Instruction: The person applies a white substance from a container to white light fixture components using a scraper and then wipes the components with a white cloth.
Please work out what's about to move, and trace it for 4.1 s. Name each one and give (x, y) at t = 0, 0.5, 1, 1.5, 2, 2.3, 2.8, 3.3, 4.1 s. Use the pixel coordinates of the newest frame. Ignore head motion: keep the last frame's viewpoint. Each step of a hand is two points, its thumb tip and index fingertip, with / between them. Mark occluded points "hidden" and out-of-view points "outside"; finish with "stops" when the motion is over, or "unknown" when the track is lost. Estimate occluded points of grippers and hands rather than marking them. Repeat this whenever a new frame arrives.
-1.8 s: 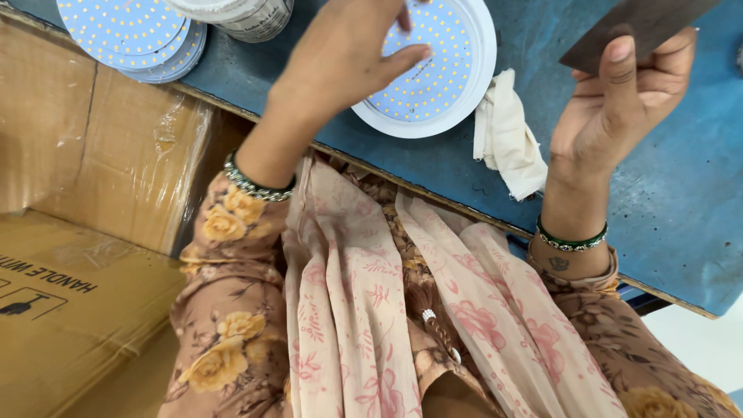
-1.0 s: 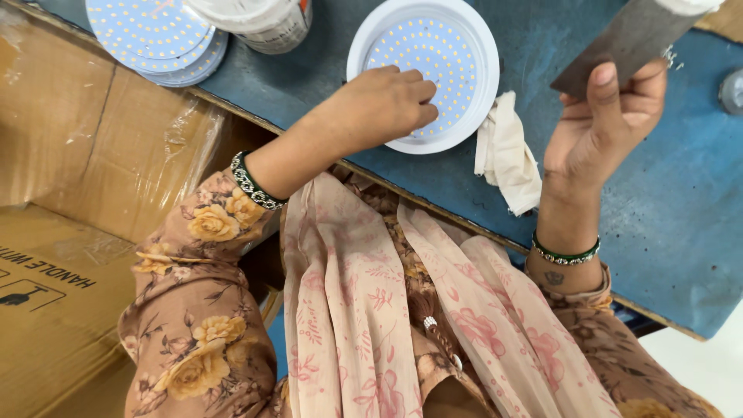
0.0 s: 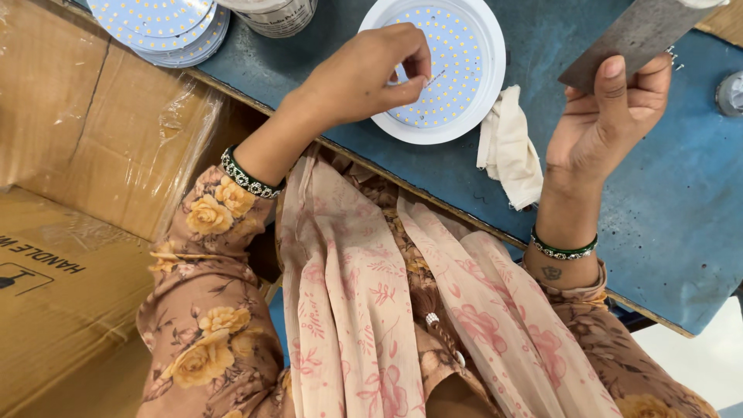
metal scraper with white paste on its tip: (642, 33) (638, 30) (635, 39) (634, 39) (636, 17) (640, 6) (623, 9) (582, 24) (616, 12)
white round light fixture with LED board: (431, 67) (431, 67) (431, 67) (431, 67) (431, 67) (431, 67) (431, 67) (431, 67) (407, 119)
left hand: (422, 79)/(415, 69) (417, 72)/(415, 71) (411, 113)/(421, 111) (415, 125)/(421, 108) (425, 105)/(430, 98) (434, 97)/(439, 88) (256, 159)/(245, 158) (298, 148)/(280, 120) (348, 108)/(351, 90)
right hand: (616, 61)/(619, 73) (616, 60)/(615, 75) (620, 64)/(617, 80) (618, 62)/(616, 78) (620, 49)/(616, 56) (621, 36)/(621, 49) (601, 43)/(605, 67) (564, 56)/(576, 67) (599, 43)/(600, 39)

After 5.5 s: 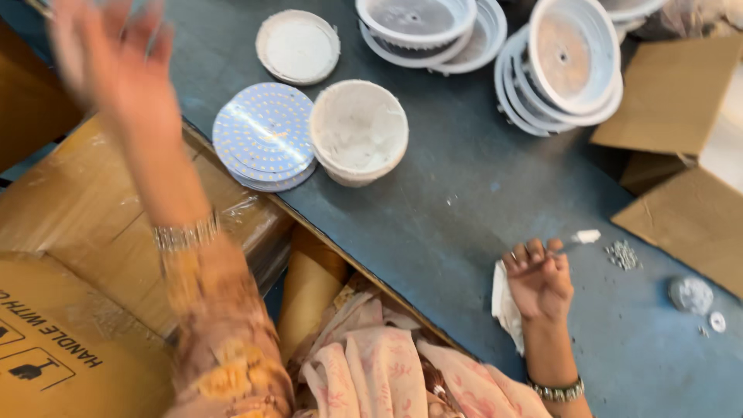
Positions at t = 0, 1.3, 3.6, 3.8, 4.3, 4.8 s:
metal scraper with white paste on its tip: (569, 244) (529, 247) (564, 222) (577, 222) (612, 223) (563, 223)
stack of empty white round fixture housings: hidden hidden hidden (530, 222) (460, 200) (465, 206)
left hand: (97, 85)/(106, 63) (302, 234)/(302, 220) unknown
right hand: (550, 267)/(551, 258) (522, 265)/(516, 259) (555, 236)/(554, 232) (585, 218)/(583, 212) (595, 236)/(596, 234) (560, 238)/(557, 227)

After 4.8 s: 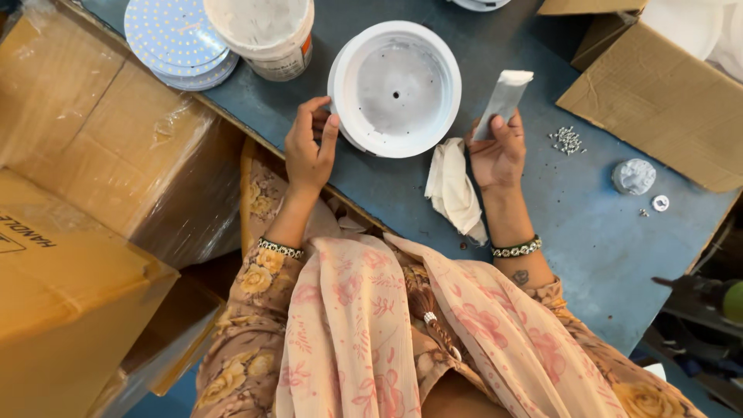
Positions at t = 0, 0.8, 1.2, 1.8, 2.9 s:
metal scraper with white paste on its tip: (500, 106) (491, 106) (485, 107) (481, 113) (486, 132)
stack of empty white round fixture housings: (395, 91) (399, 86) (400, 85) (399, 85) (420, 74)
left hand: (334, 115)/(325, 99) (338, 109)/(332, 98) (342, 111)/(329, 94) (345, 110)/(334, 94) (369, 75)/(355, 59)

